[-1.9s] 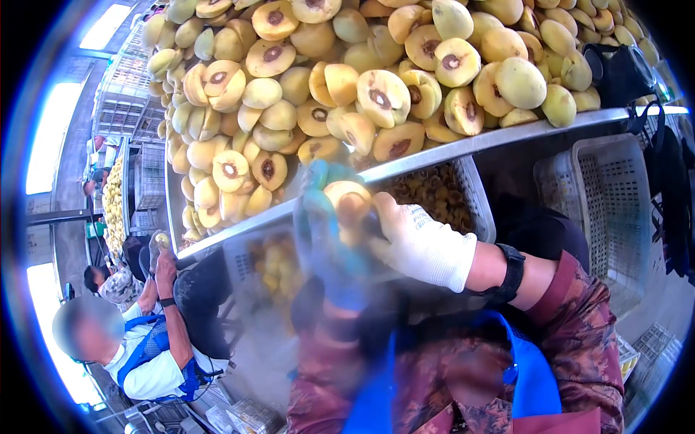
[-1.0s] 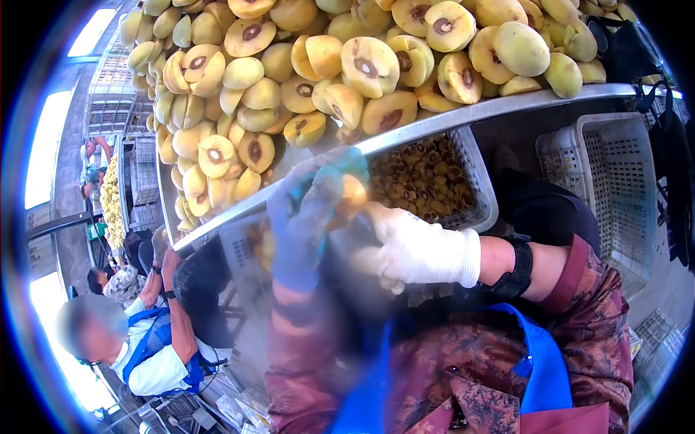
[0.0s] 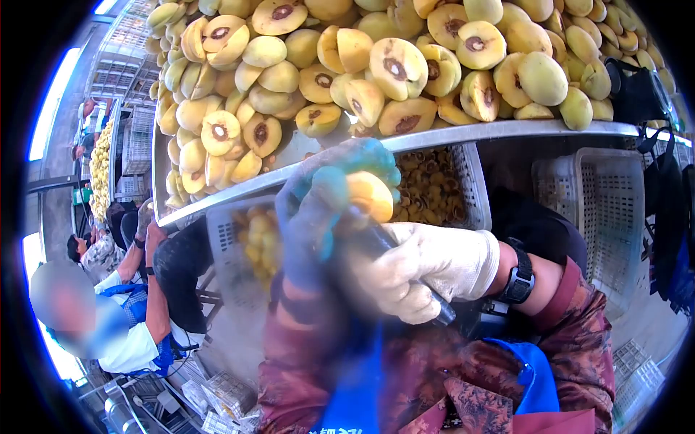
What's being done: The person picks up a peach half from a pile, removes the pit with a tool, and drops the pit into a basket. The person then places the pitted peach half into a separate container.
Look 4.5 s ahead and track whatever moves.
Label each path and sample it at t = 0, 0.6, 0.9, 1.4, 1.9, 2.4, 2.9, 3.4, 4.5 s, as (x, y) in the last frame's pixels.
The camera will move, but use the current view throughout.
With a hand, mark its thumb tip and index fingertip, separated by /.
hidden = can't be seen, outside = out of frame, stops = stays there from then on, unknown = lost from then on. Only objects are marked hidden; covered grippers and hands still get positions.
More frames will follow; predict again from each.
dark-handled pitting tool: (389, 247) (374, 259) (369, 260) (358, 267) (355, 252) (378, 223) (371, 192) (364, 198) (383, 174)
orange-yellow peach half: (367, 197) (368, 212) (368, 212) (356, 211) (255, 218) hidden hidden hidden hidden
yellow peach half: (317, 118) (317, 118) (317, 118) (317, 118) (317, 118) (318, 121) (287, 136) (326, 180) (332, 181)
left hand: (332, 182)/(362, 148) (344, 196)/(372, 169) (349, 194)/(375, 171) (317, 194)/(351, 155) (204, 212)/(237, 176) (297, 126)/(274, 121) (254, 118)/(285, 107) (299, 157)/(307, 133) (286, 185)/(294, 150)
right hand: (372, 278)/(393, 280) (367, 291)/(394, 294) (357, 296)/(380, 298) (364, 294)/(374, 297) (374, 259)/(365, 239) (383, 237)/(383, 215) (350, 214)/(359, 167) (354, 225)/(365, 189) (350, 193)/(360, 169)

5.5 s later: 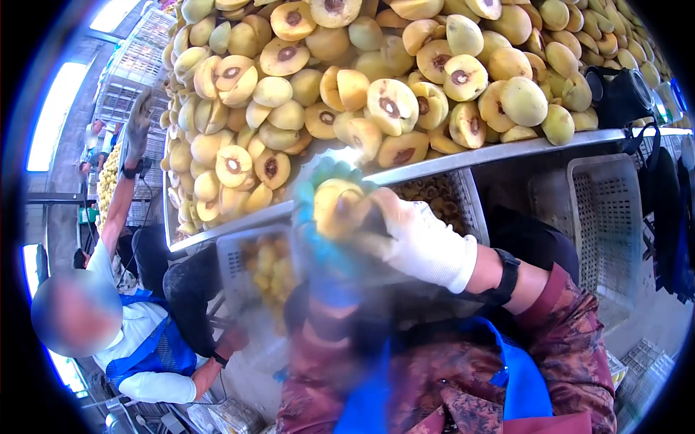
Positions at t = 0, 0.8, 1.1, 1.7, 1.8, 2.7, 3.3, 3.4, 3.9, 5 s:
dark-handled pitting tool: (374, 219) (362, 236) (361, 243) (364, 262) (363, 263) (370, 265) (371, 269) (371, 268) (367, 269) (396, 236)
yellow peach half: (340, 208) (341, 220) (345, 224) (365, 228) (365, 230) (350, 222) (352, 225) (351, 226) (356, 230) hidden
left hand: (301, 192)/(332, 163) (324, 222)/(325, 187) (330, 243)/(323, 195) (355, 207)/(369, 195) (360, 211)/(373, 198) (371, 219)/(377, 202) (376, 225)/(377, 206) (376, 224)/(376, 205) (350, 219)/(370, 196) (314, 181)/(297, 136)
right hand: (363, 243)/(365, 216) (360, 247)/(359, 228) (359, 259)/(357, 238) (372, 297)/(355, 259) (372, 297)/(353, 254) (358, 297)/(360, 289) (357, 296)/(373, 294) (357, 298)/(372, 296) (358, 295)/(374, 294) (407, 226)/(406, 222)

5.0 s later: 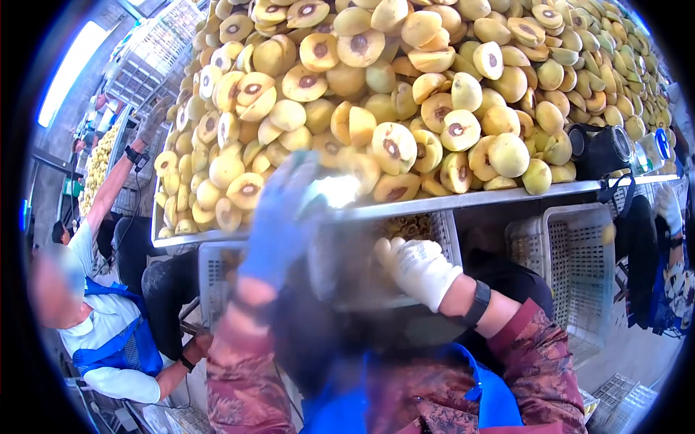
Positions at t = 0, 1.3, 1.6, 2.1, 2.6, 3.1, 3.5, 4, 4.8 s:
dark-handled pitting tool: (382, 264) (375, 238) (374, 244) (368, 262) (384, 279) (370, 272) (381, 264) (375, 267) (370, 270)
pale yellow peach half: (362, 171) (354, 220) (357, 226) (363, 232) (379, 246) (369, 237) (363, 237) hidden hidden
round yellow peach half: (247, 190) (247, 190) (247, 190) (247, 190) (247, 190) (247, 190) (247, 190) (247, 190) (240, 177)
left hand: (318, 204)/(311, 161) (342, 207)/(346, 188) (351, 218)/(350, 196) (348, 219)/(359, 197) (373, 226)/(383, 216) (348, 214)/(377, 204) (348, 214)/(362, 203) (237, 213)/(211, 187) (264, 206)/(263, 171)
right hand: (393, 256)/(392, 252) (373, 251)/(380, 229) (374, 256)/(380, 239) (366, 277)/(370, 255) (371, 308)/(372, 301) (369, 291)/(366, 277) (392, 256)/(392, 248) (394, 268)/(387, 260) (383, 277)/(382, 262)

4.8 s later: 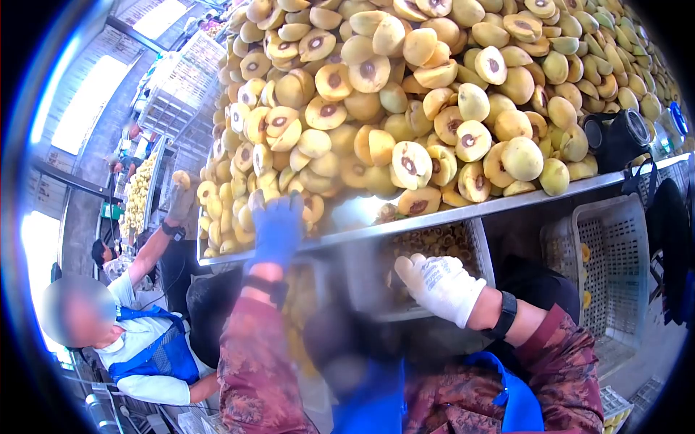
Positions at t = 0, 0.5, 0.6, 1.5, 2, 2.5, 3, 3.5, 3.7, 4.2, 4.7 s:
dark-handled pitting tool: (395, 280) (391, 255) (391, 254) (381, 259) (378, 266) (388, 277) (393, 280) (394, 281) (389, 280) (396, 293) (421, 274)
round yellow peach half: (276, 202) (358, 231) (369, 238) (368, 241) (370, 242) (388, 249) (385, 249) (380, 245) (380, 247) (387, 259) (270, 272)
left hand: (301, 226)/(297, 194) (355, 233)/(352, 212) (355, 231)/(363, 214) (367, 243)/(355, 220) (350, 244)/(352, 218) (376, 242)/(382, 227) (383, 249)/(386, 226) (388, 245)/(386, 222) (393, 249)/(392, 226) (386, 256)/(394, 230) (264, 260)/(253, 248)
right hand: (407, 285)/(406, 272) (381, 272)/(390, 248) (383, 270)/(396, 248) (379, 276)/(387, 255) (376, 279)/(379, 261) (383, 291)/(380, 275) (385, 300)/(384, 290) (378, 302)/(381, 296) (379, 304)/(385, 297) (391, 313)/(396, 321) (433, 270)/(430, 265)

